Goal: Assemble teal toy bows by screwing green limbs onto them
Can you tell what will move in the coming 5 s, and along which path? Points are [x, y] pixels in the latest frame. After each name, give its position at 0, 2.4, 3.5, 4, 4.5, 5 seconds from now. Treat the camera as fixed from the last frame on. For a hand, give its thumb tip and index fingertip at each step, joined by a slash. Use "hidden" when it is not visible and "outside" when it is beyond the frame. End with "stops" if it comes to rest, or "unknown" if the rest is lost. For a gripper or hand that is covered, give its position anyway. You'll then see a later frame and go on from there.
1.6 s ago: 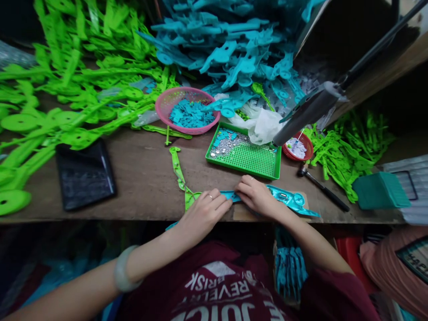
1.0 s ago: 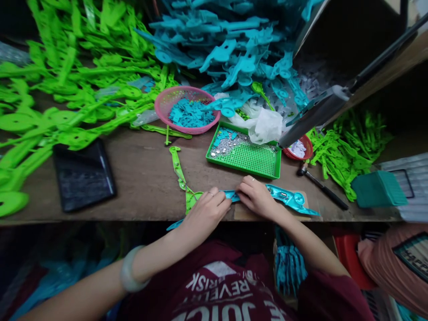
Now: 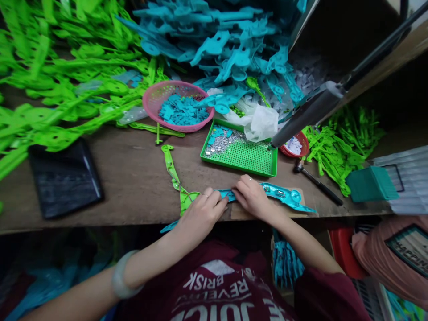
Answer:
teal toy bow body: [237, 195] hidden [256, 195] [248, 188] [245, 194] [245, 194]
clear plastic blade insert: hidden hidden [143, 183] [122, 186] stops
green limb cover with round end: hidden hidden hidden hidden [95, 207] [234, 139]
left hand: [222, 206]/[226, 202] [117, 202]/[125, 209] [175, 159]/[158, 167] [29, 49]/[12, 42] outside [139, 161]/[137, 149]

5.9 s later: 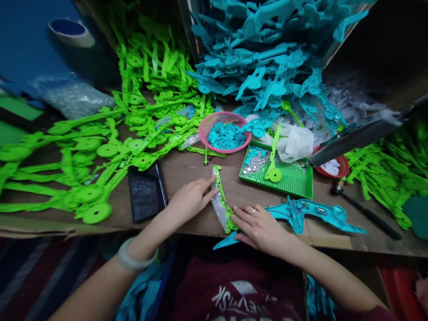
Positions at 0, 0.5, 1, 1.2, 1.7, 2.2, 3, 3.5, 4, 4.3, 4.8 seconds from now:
clear plastic blade insert: [217, 202] [217, 204] [218, 198] [221, 193] [214, 198] [203, 203] [207, 202] [210, 200] [211, 200] [214, 198] [210, 196]
green limb cover with round end: [274, 159] [271, 160] [267, 156] [269, 152] [246, 179] [219, 199] [221, 199] [221, 199] [219, 199] [221, 198] [218, 201]
left hand: [215, 190]/[216, 178] [216, 215]/[215, 197] [219, 216]/[218, 200] [219, 216]/[217, 201] [219, 212]/[215, 196] [218, 214]/[216, 196] [221, 213]/[219, 198] [221, 213]/[219, 200] [224, 229]/[228, 222] [230, 239]/[237, 223] [231, 239]/[225, 219]
right hand: [233, 239]/[229, 219] [277, 181]/[270, 173] [261, 180]/[266, 171] [262, 175]/[263, 169] [255, 211]/[244, 193] [238, 229]/[219, 217] [241, 232]/[220, 220] [242, 233]/[219, 220] [243, 230]/[230, 222] [244, 234]/[240, 229] [238, 238]/[226, 220]

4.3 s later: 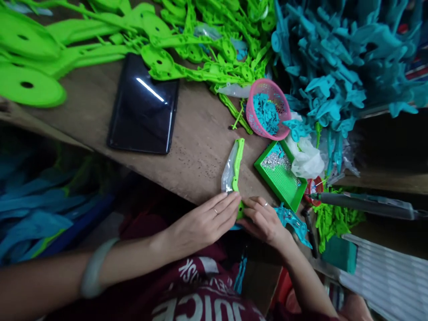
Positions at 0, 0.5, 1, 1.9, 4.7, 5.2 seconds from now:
clear plastic blade insert: [229, 172] [229, 167] [232, 170] [238, 176] hidden [266, 194]
green limb cover with round end: [236, 177] [233, 179] [236, 177] [246, 185] hidden [272, 197]
gray electric screwdriver: [366, 204] [366, 204] [366, 204] [366, 204] hidden [340, 140]
left hand: [227, 221]/[240, 209] [229, 221]/[230, 199] [226, 217]/[238, 201] [228, 221]/[238, 204] unknown
right hand: [240, 221]/[241, 215] [236, 223]/[231, 201] [248, 224]/[246, 203] [249, 143]/[243, 167] unknown

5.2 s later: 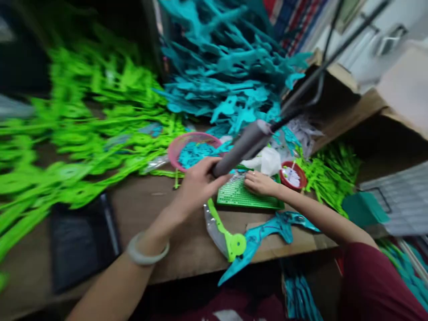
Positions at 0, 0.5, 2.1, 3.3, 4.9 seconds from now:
clear plastic blade insert: [214, 234] hidden [209, 227] stops
green limb cover with round end: [223, 231] [237, 233] [219, 228] stops
gray electric screwdriver: [241, 149] [284, 169] [260, 165] [222, 163] [279, 192]
left hand: [231, 174]/[227, 163] [246, 225]/[241, 213] [231, 271]/[241, 252] [232, 267]/[244, 249] [232, 269]/[244, 253]
right hand: [243, 185]/[249, 188] [266, 179]/[251, 164] [241, 175]/[245, 166] [201, 182]/[204, 172] [233, 195]/[231, 187]

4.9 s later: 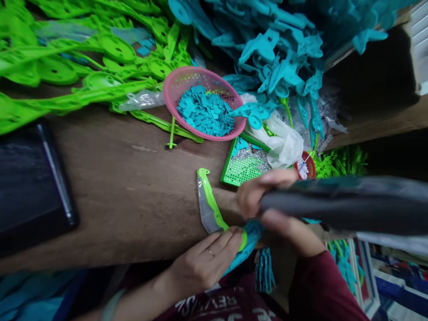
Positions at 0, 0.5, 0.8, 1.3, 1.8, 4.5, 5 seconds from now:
clear plastic blade insert: [205, 210] [204, 209] [204, 205] [208, 204] stops
gray electric screwdriver: [348, 205] [297, 146] [295, 145] [369, 220] [372, 224] [358, 196] [321, 316]
left hand: [227, 257]/[242, 241] [229, 256]/[242, 239] [225, 255]/[239, 239] [228, 251]/[243, 240] [227, 251]/[241, 241] [230, 249]/[243, 237] [233, 252]/[245, 236]
right hand: [261, 183]/[253, 168] [257, 154]/[260, 145] [259, 154]/[260, 139] [308, 218]/[308, 189] [291, 215]/[291, 179] [298, 186]/[279, 161] [245, 301]/[242, 263]

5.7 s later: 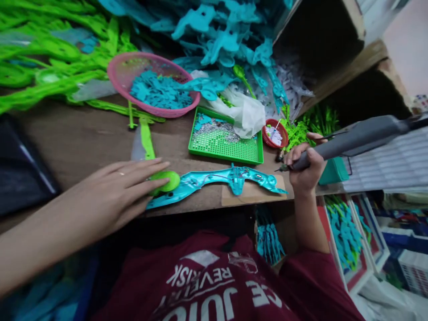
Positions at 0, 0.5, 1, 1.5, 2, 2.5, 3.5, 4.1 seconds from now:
teal toy bow body: [233, 178] [240, 188] [242, 238] [219, 190] [218, 189] [220, 186] stops
clear plastic blade insert: [137, 148] [151, 172] [165, 184] [118, 156] [127, 153] hidden hidden [120, 170]
green limb cover with round end: [150, 156] [161, 174] [175, 189] [131, 158] [139, 156] hidden hidden [137, 154]
gray electric screwdriver: [348, 143] [296, 110] stops
green limb half with round end: hidden hidden hidden hidden hidden hidden [335, 149] [191, 155]
thin red and blue wires: hidden hidden [249, 228] [301, 213] [308, 199] [302, 194] [290, 184] [261, 218]
left hand: [157, 199]/[175, 183] [216, 195]/[219, 179] [207, 231]/[220, 221] [194, 192]/[199, 188] [191, 191]/[204, 187] unknown
right hand: [308, 146]/[310, 135] [245, 220]/[257, 209] [247, 211]/[242, 209] [334, 220]/[314, 214] [343, 192]/[328, 190] [284, 164]/[279, 160] [301, 177]/[303, 172] [273, 176]/[271, 175]

